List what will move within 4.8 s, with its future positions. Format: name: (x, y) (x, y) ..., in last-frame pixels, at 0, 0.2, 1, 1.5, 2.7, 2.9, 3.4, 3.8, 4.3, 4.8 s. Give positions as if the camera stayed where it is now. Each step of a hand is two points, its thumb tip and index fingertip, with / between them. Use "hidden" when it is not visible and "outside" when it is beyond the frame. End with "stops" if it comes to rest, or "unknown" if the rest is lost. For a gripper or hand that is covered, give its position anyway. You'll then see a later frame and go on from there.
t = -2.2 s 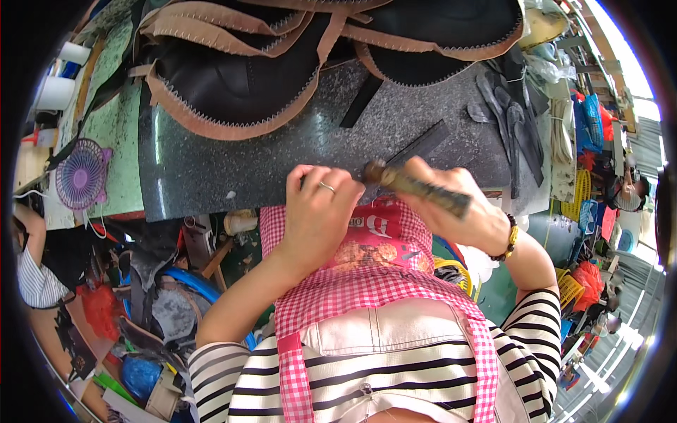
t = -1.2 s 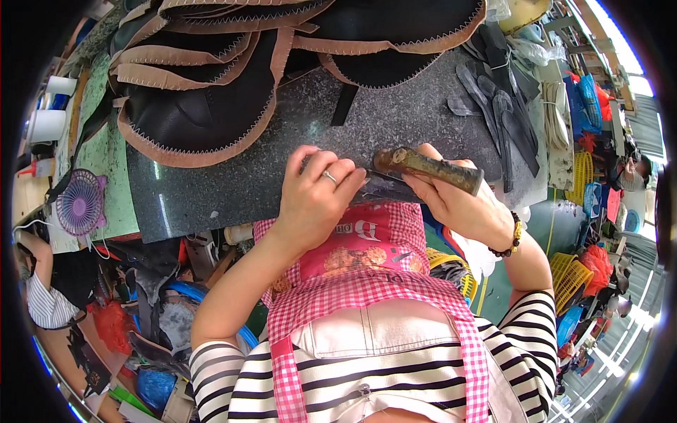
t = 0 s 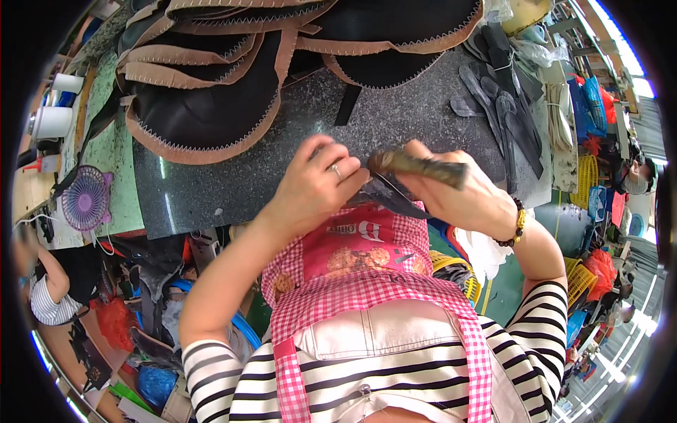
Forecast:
hammer with worn wooden handle: (417, 166) (413, 172) (409, 178) (410, 163) (406, 169) (407, 169) (410, 169) (441, 152) (447, 145) (425, 159)
black leather strip: (383, 192) (383, 193) (375, 197) (374, 197) (370, 203) (370, 204) (372, 198) (394, 151) (396, 152) (392, 158)
left hand: (353, 186)/(362, 173) (359, 186)/(358, 174) (352, 183)/(357, 172) (350, 191)/(359, 177) (359, 187)/(360, 173) (362, 193)/(360, 178) (364, 186)/(360, 179) (380, 153)/(384, 141) (375, 164)/(385, 148) (373, 168)/(380, 152)
right hand: (404, 182)/(403, 170) (401, 183)/(407, 170) (404, 188)/(404, 172) (399, 185)/(393, 169) (401, 181)/(400, 165) (399, 182)/(399, 164) (404, 184)/(394, 166) (431, 162)/(436, 152) (436, 159)/(431, 147) (422, 163)/(417, 143)

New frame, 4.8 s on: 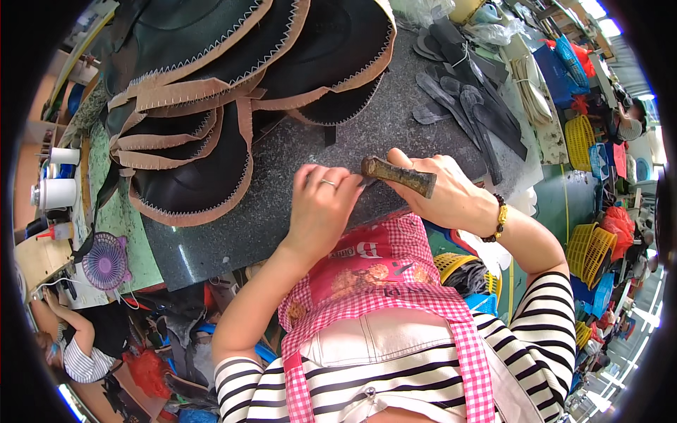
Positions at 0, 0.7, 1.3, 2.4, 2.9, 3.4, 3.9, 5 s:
hammer with worn wooden handle: (399, 176) (389, 171) (357, 219) (353, 187) (337, 208) (485, 144) (503, 122) (453, 198)
black leather strip: (368, 182) (354, 190) (343, 199) (334, 204) (351, 176) (326, 157) (305, 141) (305, 141)
black leather strip: (444, 99) (444, 99) (444, 99) (444, 99) (444, 99) (444, 99) (464, 135) (402, 195)
left hand: (354, 194)/(357, 179) (331, 219)/(335, 204) (308, 238)/(310, 226) (310, 229)/(308, 222) (313, 241)/(313, 232) (347, 139)/(345, 140) (441, 130)/(451, 114) (391, 193)/(390, 172)
right hand: (397, 180)/(388, 163) (379, 192)/(369, 180) (355, 221)/(339, 209) (348, 211)/(327, 202) (336, 227)/(316, 209) (466, 154)/(462, 139) (494, 130)/(492, 126) (438, 206)/(445, 196)

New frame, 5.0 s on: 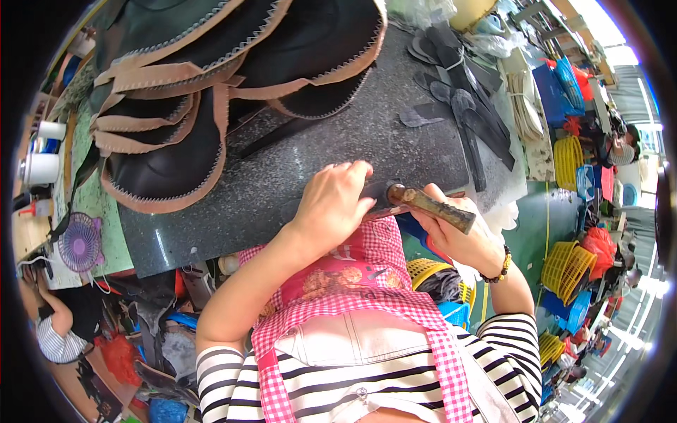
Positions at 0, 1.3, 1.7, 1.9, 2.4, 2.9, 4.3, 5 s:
hammer with worn wooden handle: (431, 206) (418, 204) (416, 191) (402, 188) (382, 191) (364, 199) (340, 204) (334, 211)
black leather strip: (378, 199) (380, 203) (370, 204) (357, 205) (335, 212) (317, 219) (306, 224) (305, 228)
left hand: (367, 195)/(367, 173) (354, 207)/(363, 190) (338, 212)/(347, 199) (328, 212)/(336, 201) (312, 217)/(320, 205) (296, 222)/(302, 213) (295, 227)/(287, 216) (296, 231)/(291, 221)
right hand: (415, 213)/(422, 203) (409, 202)/(410, 193) (393, 206)/(399, 194) (386, 206)/(388, 194) (369, 214)/(362, 194) (354, 218)/(341, 202) (331, 219)/(330, 203) (330, 221)/(324, 201)

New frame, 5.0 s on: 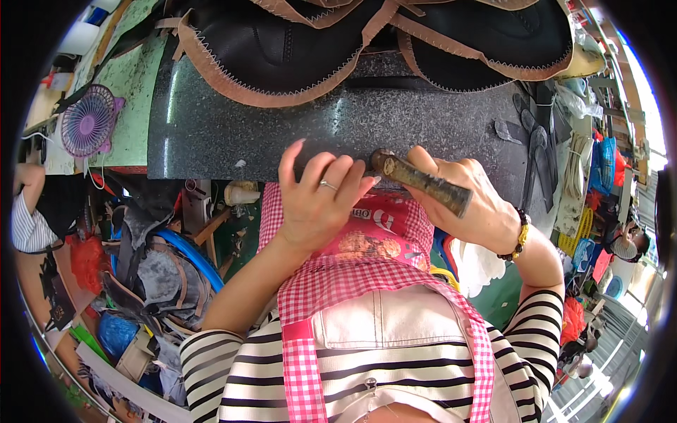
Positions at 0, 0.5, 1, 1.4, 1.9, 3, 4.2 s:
hammer with worn wooden handle: (421, 181) (417, 171) (478, 184) (509, 176) (461, 205) (458, 177) (456, 167)
black leather strip: (385, 185) (385, 182) (414, 176) (423, 191) (413, 193) stops
left hand: (362, 185)/(365, 172) (366, 182)/(367, 175) (395, 153)/(393, 149) (405, 177)/(415, 169) (398, 178)/(407, 161) (397, 179)/(408, 168) (395, 184)/(406, 171)
right hand: (410, 189)/(417, 167) (410, 180)/(417, 164) (458, 201)/(454, 185) (474, 192)/(476, 170) (448, 210)/(451, 198) (446, 185)/(452, 173) (449, 187)/(447, 166)

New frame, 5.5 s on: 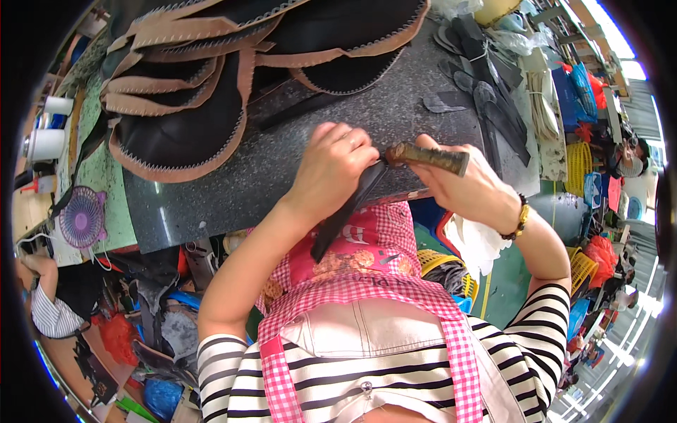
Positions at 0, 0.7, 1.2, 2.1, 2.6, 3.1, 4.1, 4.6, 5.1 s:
hammer with worn wooden handle: (426, 158) (428, 174) (420, 180) (442, 146) (430, 135) (419, 143) (386, 181) (367, 202) (380, 172)
black leather strip: (345, 211) (373, 197) (382, 192) (397, 152) (387, 154) (374, 162) (354, 177) stops
left hand: (369, 165)/(370, 157) (371, 190)/(375, 177) (372, 190)/(377, 178) (385, 154)/(387, 148) (369, 168)/(376, 156) (357, 176)/(362, 164) (325, 198)/(332, 184) (315, 208)/(321, 196) (328, 193)/(328, 187)
right hand: (420, 170)/(416, 157) (414, 182)/(421, 173) (411, 187)/(414, 172) (430, 158)/(427, 149) (420, 158)/(412, 144) (408, 164)/(400, 157) (381, 186)/(372, 175) (369, 202)/(348, 185) (372, 186)/(369, 175)

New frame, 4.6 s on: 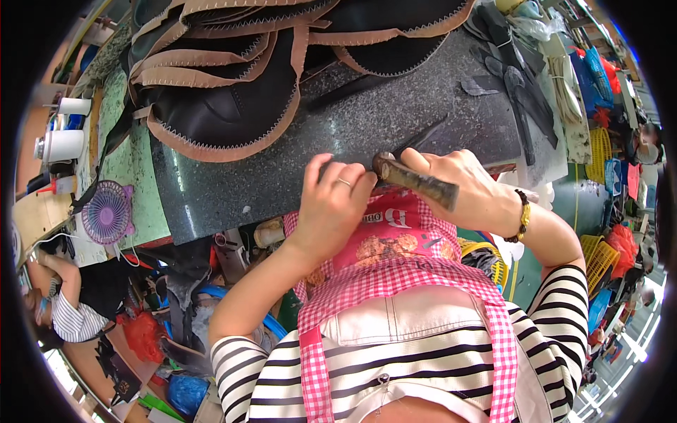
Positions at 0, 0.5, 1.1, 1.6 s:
hammer with worn wooden handle: (416, 181) (427, 151) (402, 182) (474, 120)
black leather strip: (400, 151) (398, 155) (406, 142) (402, 100)
left hand: (362, 189)/(368, 177) (375, 174)/(375, 167) (365, 188)/(367, 180) (381, 139)/(376, 131)
right hand: (418, 181)/(396, 165) (419, 165)/(417, 154) (404, 181)/(394, 161) (455, 133)/(452, 122)

